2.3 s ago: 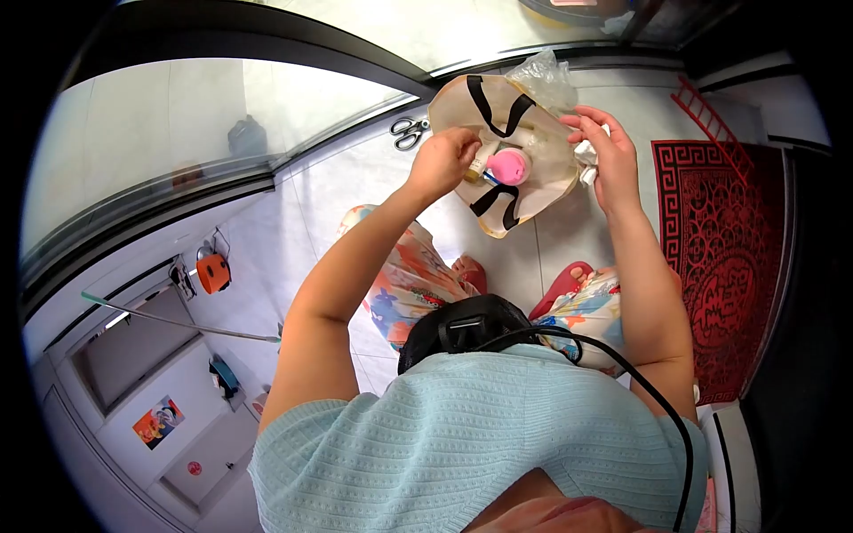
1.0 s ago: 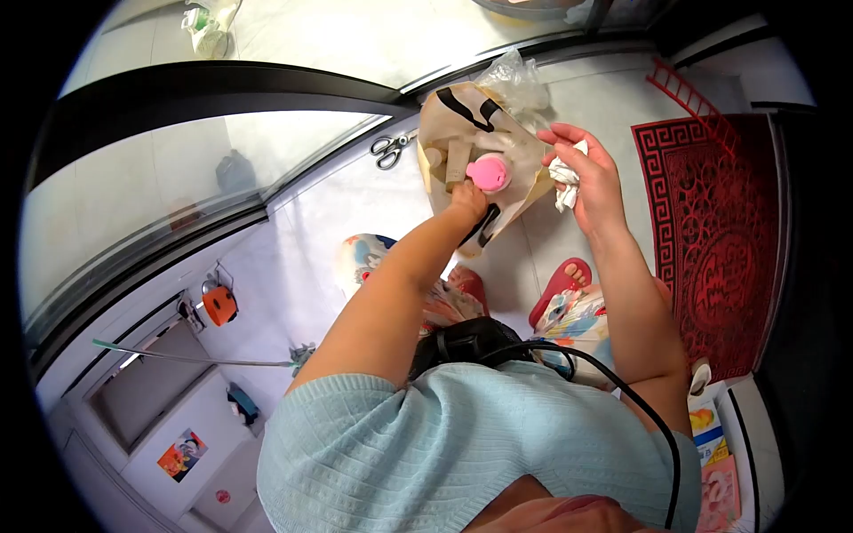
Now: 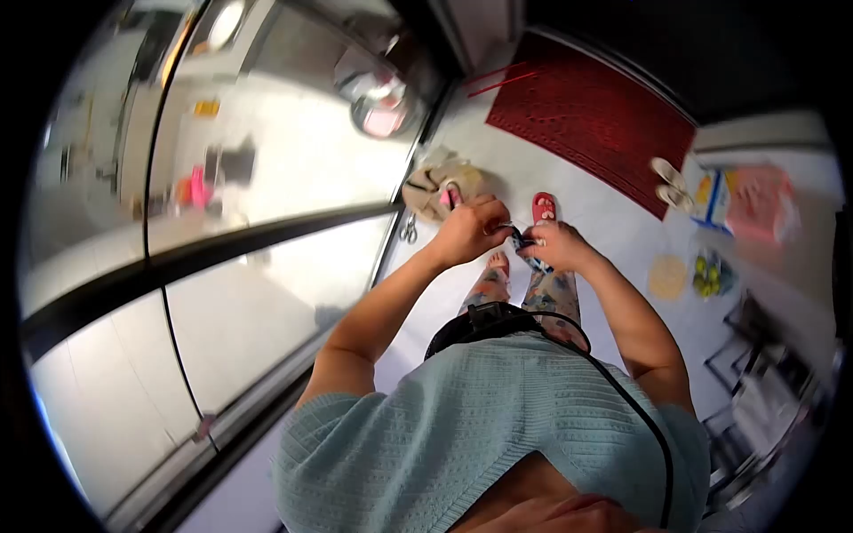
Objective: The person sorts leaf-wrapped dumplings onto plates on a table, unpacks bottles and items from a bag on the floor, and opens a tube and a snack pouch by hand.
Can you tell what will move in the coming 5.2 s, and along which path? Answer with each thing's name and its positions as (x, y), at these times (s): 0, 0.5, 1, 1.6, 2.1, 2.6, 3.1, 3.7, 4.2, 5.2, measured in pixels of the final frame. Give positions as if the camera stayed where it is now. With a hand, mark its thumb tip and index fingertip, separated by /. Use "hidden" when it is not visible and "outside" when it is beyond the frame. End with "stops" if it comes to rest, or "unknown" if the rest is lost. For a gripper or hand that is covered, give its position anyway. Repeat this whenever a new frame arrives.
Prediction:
blue and silver foil sachet: (525, 247) (648, 422) (684, 485) (731, 479) (763, 466) (781, 453) hidden hidden hidden hidden
left hand: (506, 235)/(502, 225) (656, 406)/(661, 402) (703, 471)/(706, 470) (744, 468)/(746, 467) (775, 457)/(776, 456) (791, 448)/(790, 446) unknown
right hand: (523, 253)/(526, 245) (642, 419)/(639, 413) (686, 483)/(679, 483) (735, 481)/(729, 481) (764, 468)/(760, 469) (780, 450)/(778, 449) (813, 415)/(813, 411) unknown

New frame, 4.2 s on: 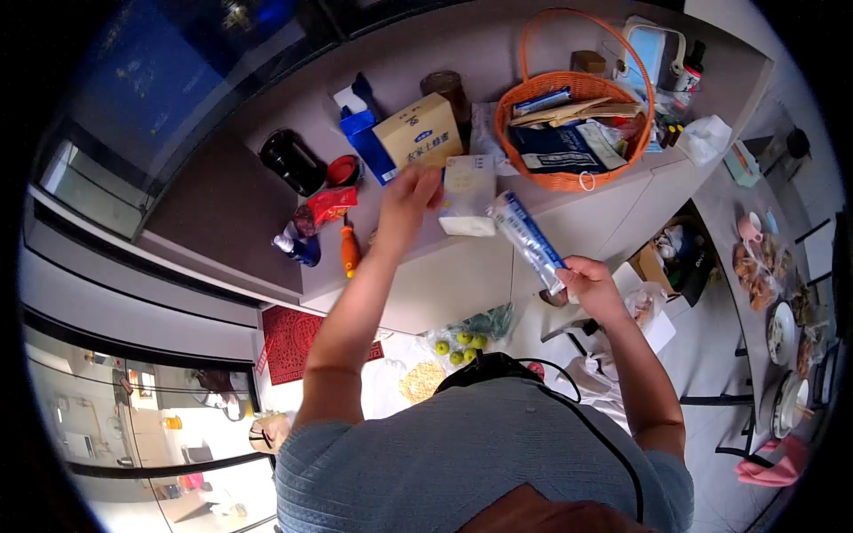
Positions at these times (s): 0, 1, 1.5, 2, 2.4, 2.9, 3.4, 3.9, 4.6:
blue and silver foil sachet: (529, 241) (604, 231) (506, 265) (467, 288) (466, 278) (497, 266) (500, 274) (496, 272) (486, 269)
open blue foil wrapper: (541, 101) (553, 79) (440, 220) (407, 271) (401, 286) (410, 275) (430, 288) (440, 293) (450, 295)
crumpled white tissue: hidden hidden hidden (506, 319) (500, 303) (488, 303) (487, 312) (488, 313) hidden
left hand: (441, 173)/(445, 186) (558, 105)/(542, 95) (468, 250)/(465, 229) (427, 296)/(424, 285) (423, 307)/(424, 295) (432, 292)/(432, 281) (432, 296)/(436, 275) (423, 290)/(439, 298) (436, 299)/(442, 307)
right hand: (557, 274)/(552, 274) (624, 271)/(619, 263) (543, 285)/(533, 274) (486, 297)/(479, 287) (496, 267)/(486, 264) (472, 275)/(467, 264) (466, 278)/(465, 269) (471, 278)/(470, 270) (461, 287)/(467, 280)

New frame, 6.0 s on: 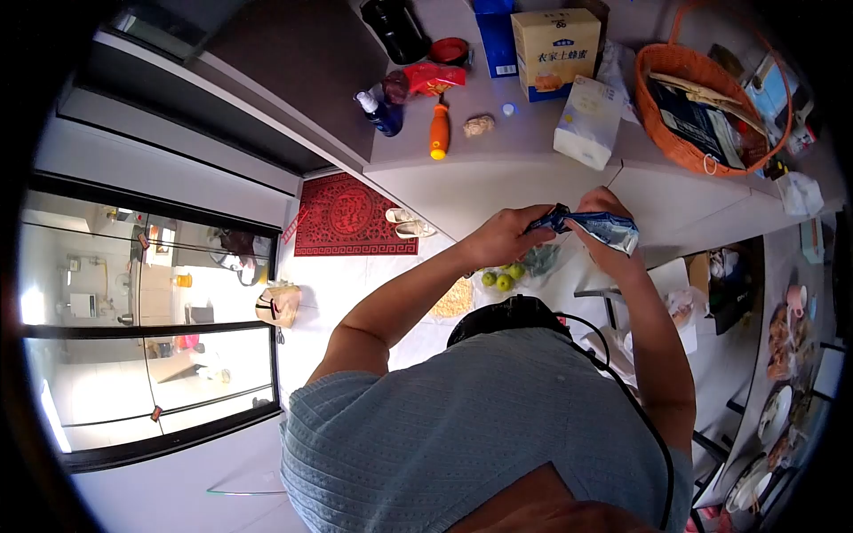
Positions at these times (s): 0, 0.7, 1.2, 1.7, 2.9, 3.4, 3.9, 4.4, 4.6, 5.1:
blue and silver foil sachet: (600, 228) (601, 205) (594, 210) (597, 202) (585, 203) (580, 204) (571, 216) (573, 210) (575, 210) hidden
open blue foil wrapper: (545, 221) (541, 216) (542, 215) (543, 215) (531, 217) (534, 215) (535, 221) (536, 214) (539, 212) (511, 138)
left hand: (553, 239)/(557, 220) (538, 233)/(547, 211) (540, 230)/(547, 207) (545, 233)/(547, 212) (530, 233)/(532, 215) (536, 233)/(538, 214) (540, 238)/(538, 226) (540, 231)/(541, 217) (546, 228)/(544, 220) (510, 114)/(507, 112)
right hand: (571, 225)/(582, 218) (560, 221)/(572, 204) (553, 220)/(565, 209) (560, 217)/(572, 203) (561, 221)/(570, 206) (560, 220)/(569, 203) (552, 226)/(564, 208) (565, 212)/(570, 208) (562, 210)/(567, 203) (554, 231)/(548, 219)

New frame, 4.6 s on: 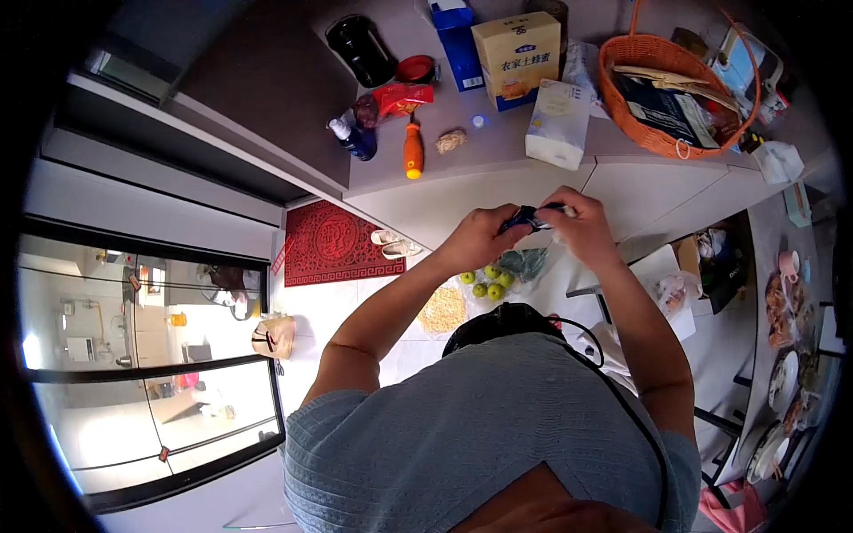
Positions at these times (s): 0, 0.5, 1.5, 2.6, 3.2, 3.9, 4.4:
open blue foil wrapper: (517, 220) (482, 150) hidden (509, 152) stops
red pouch of dates: (395, 101) (395, 101) (478, 129) (669, 514) (683, 519) (722, 503) (732, 531)
crumpled white tissue: hidden (549, 264) (545, 280) outside hidden hidden outside
left hand: (526, 234)/(523, 226) (479, 126)/(477, 124) (444, 97)/(454, 92) (685, 486)/(688, 480) (694, 511)/(690, 506) (735, 476)/(735, 472) (752, 470)/(751, 467)
right hand: (539, 215)/(543, 208) (534, 236)/(527, 225) (534, 241)/(551, 204) (640, 524)/(646, 515) (670, 523)/(683, 512) (722, 510)/(717, 502) outside

